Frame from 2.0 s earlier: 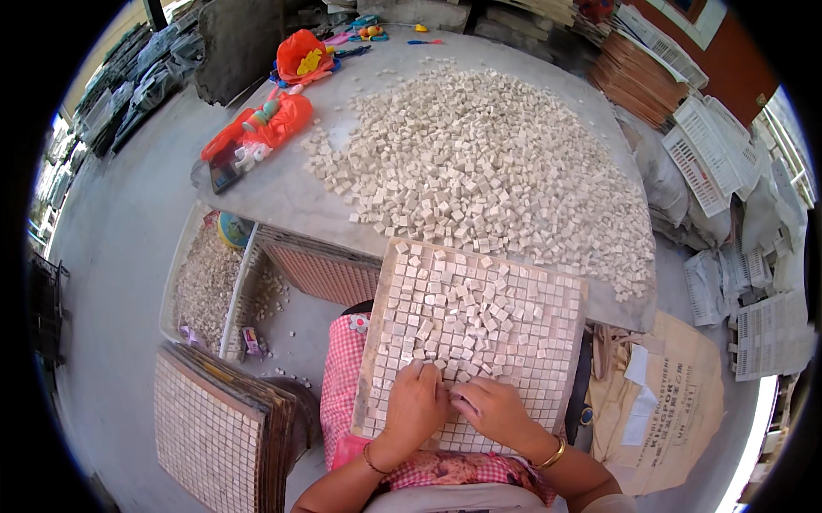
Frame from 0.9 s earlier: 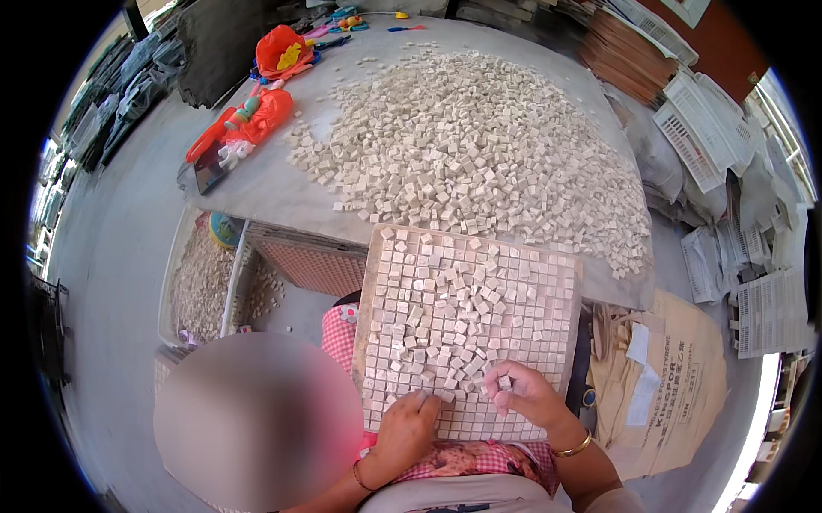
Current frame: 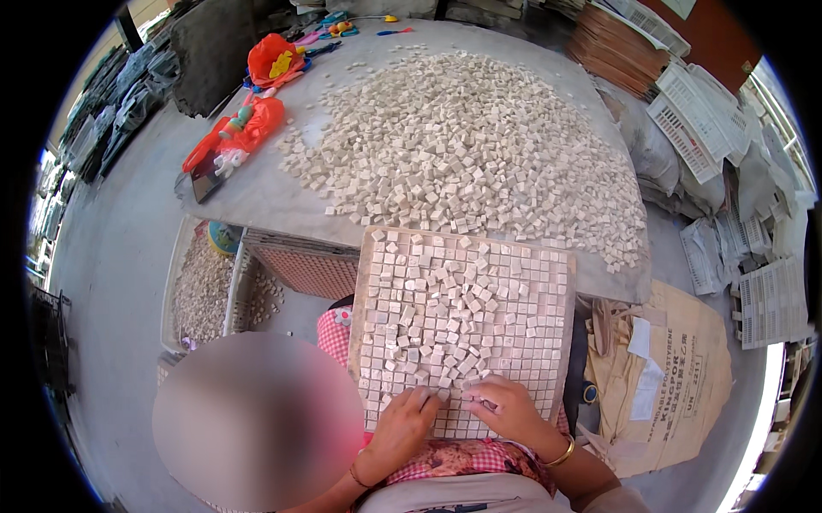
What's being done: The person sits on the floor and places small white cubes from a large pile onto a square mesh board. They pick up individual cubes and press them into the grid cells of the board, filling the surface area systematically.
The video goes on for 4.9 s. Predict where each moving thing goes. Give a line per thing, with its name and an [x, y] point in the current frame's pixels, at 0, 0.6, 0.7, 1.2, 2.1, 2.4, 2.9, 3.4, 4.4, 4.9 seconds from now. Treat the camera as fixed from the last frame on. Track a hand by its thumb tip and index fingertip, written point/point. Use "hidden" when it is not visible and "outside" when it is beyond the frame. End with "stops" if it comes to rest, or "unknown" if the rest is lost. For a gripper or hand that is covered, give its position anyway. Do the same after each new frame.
handful of small white cubes: hidden [375, 404] [370, 409] [360, 404] [357, 408] hidden hidden hidden hidden hidden
left hand: [430, 420]/[436, 406] [372, 388]/[379, 395] [368, 390]/[377, 399] [383, 402]/[383, 395] [371, 404]/[366, 392] [374, 407]/[369, 398] [365, 411]/[362, 400] [367, 407]/[366, 400] [370, 408]/[369, 397] [369, 405]/[363, 388]
right hand: [466, 409]/[470, 397] [454, 406]/[451, 393] [454, 408]/[450, 394] [455, 405]/[457, 392] [411, 412]/[422, 398] [413, 408]/[422, 399] [449, 418]/[437, 417] [407, 414]/[400, 401] [414, 395]/[415, 392] [430, 395]/[434, 391]

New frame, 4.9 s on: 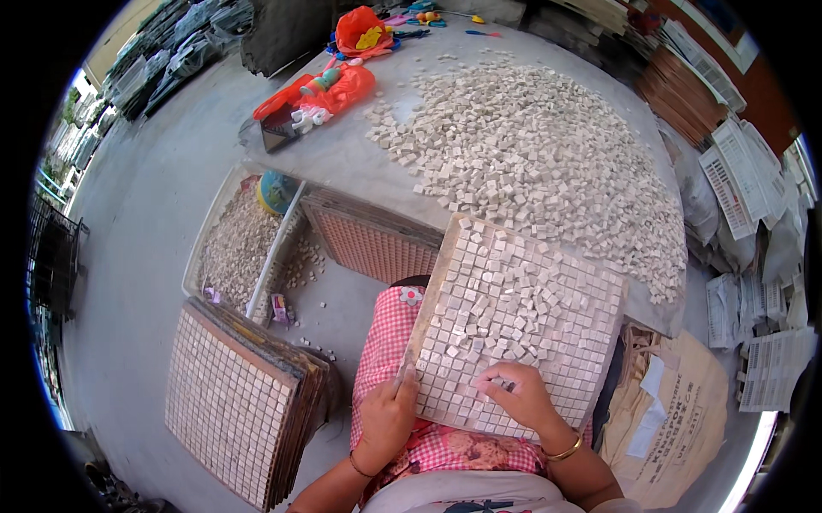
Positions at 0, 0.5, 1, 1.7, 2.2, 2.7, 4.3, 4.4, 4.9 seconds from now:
handful of small white cubes: hidden [383, 380] [430, 395] hidden hidden hidden hidden hidden hidden
left hand: [413, 388]/[412, 370] [402, 378]/[397, 379] [416, 373]/[440, 371] [197, 270]/[216, 275] [408, 364]/[410, 357] [414, 374]/[416, 361] [378, 361]/[398, 357] [376, 358]/[404, 357] [390, 368]/[414, 362]
right hand: [481, 386]/[484, 383] [488, 384]/[497, 372] [477, 386]/[478, 375] [525, 394]/[527, 374] [458, 390]/[458, 381] [448, 381]/[447, 376] [469, 384]/[460, 381] [469, 386]/[460, 388] [471, 391]/[462, 392]

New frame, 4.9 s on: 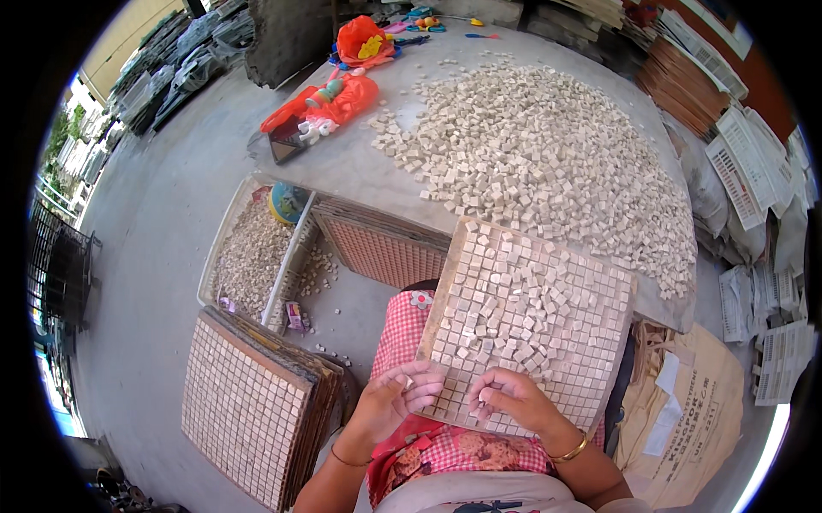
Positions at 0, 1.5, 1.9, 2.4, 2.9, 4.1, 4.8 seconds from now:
left hand: [401, 371]/[426, 365] [442, 362]/[439, 355] [409, 345]/[416, 346] [432, 348]/[433, 345] [446, 352]/[449, 353] [435, 343]/[435, 332] [445, 332]/[440, 328]
right hand: [481, 391]/[472, 393] [504, 368]/[501, 361] [507, 384]/[509, 376] [490, 356]/[492, 345] [510, 341]/[509, 342] [477, 388]/[484, 384] [480, 320]/[481, 312]

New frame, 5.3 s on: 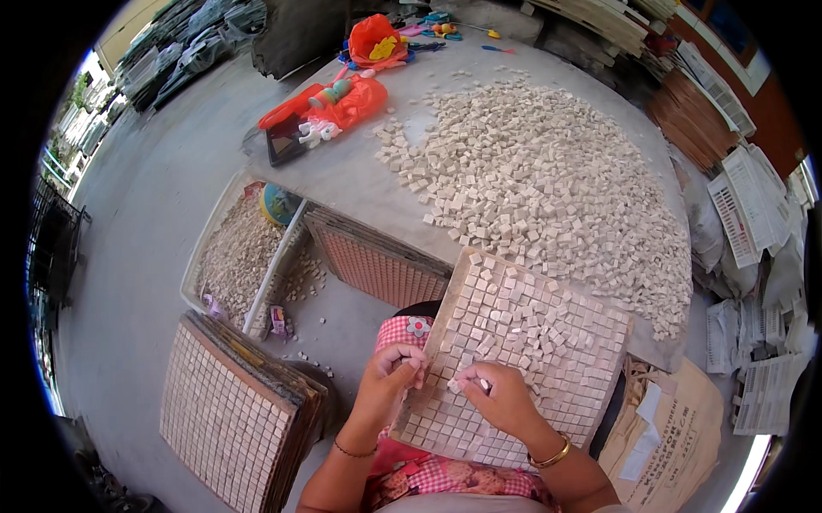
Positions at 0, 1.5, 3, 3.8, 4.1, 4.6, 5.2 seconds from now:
left hand: [420, 364]/[423, 358] [448, 376]/[446, 364] [429, 385]/[448, 381] [393, 302]/[385, 281] [452, 332]/[448, 312] [455, 318]/[450, 316] [470, 316]/[469, 307]
right hand: [462, 382]/[462, 379] [481, 388]/[482, 383] [436, 425]/[430, 395] [482, 281]/[490, 268] [507, 284]/[502, 267] [496, 292]/[493, 282] [481, 301]/[482, 296]

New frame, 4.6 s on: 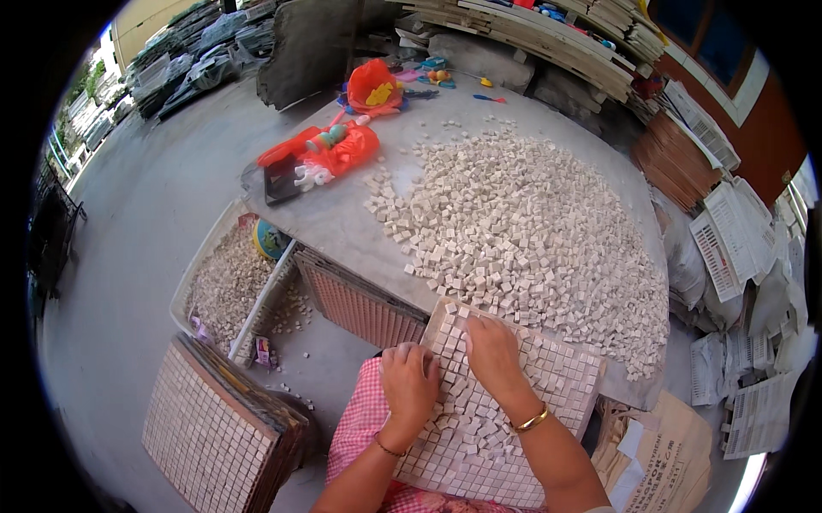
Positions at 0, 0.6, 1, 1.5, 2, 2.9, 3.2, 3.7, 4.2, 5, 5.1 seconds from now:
small white cube: hidden hidden hidden hidden hidden hidden hidden hidden [476, 361] [467, 380] [467, 378]
left hand: [433, 361]/[428, 358] [447, 359]/[447, 351] [430, 355]/[428, 349] [432, 356]/[431, 351] [435, 356]/[432, 353] [442, 383]/[444, 375] [442, 391]/[441, 384] [434, 383]/[437, 377] [416, 379]/[416, 372] [444, 393]/[446, 384] [443, 391]/[445, 381]
right hand: [473, 338]/[470, 329] [458, 346]/[459, 341] [478, 333]/[478, 331] [473, 334]/[475, 329] [462, 311]/[463, 304] [462, 358]/[459, 346] [468, 379]/[465, 365] [462, 370]/[460, 359] [476, 360]/[473, 360] [473, 380]/[468, 374] [472, 379]/[468, 372]

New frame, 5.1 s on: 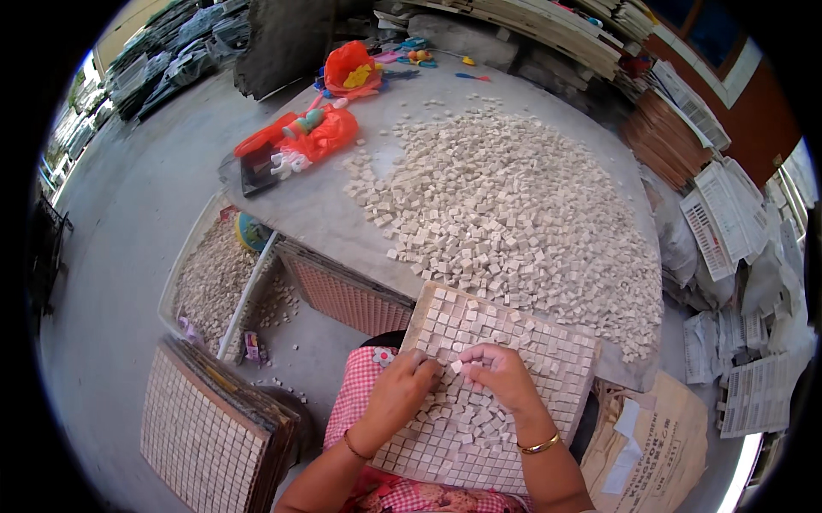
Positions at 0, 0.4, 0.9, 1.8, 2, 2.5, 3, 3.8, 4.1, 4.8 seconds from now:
small white cube: [457, 366] [439, 338] hidden hidden hidden hidden hidden hidden hidden hidden
left hand: [433, 380]/[435, 370] [435, 385]/[436, 366] [416, 381]/[405, 367] [422, 376]/[421, 369] [424, 380]/[426, 374] [421, 380]/[428, 372] [429, 380]/[428, 370] [414, 402]/[411, 392] [417, 403]/[419, 391] [398, 393]/[398, 381]
right hand: [463, 367]/[458, 359] [444, 339]/[446, 334] [439, 334]/[443, 334] [445, 362]/[450, 358] [450, 369]/[457, 366] [450, 372]/[457, 362] [453, 373]/[456, 364] [433, 386]/[440, 383] [434, 380]/[441, 378] [439, 398]/[447, 391]

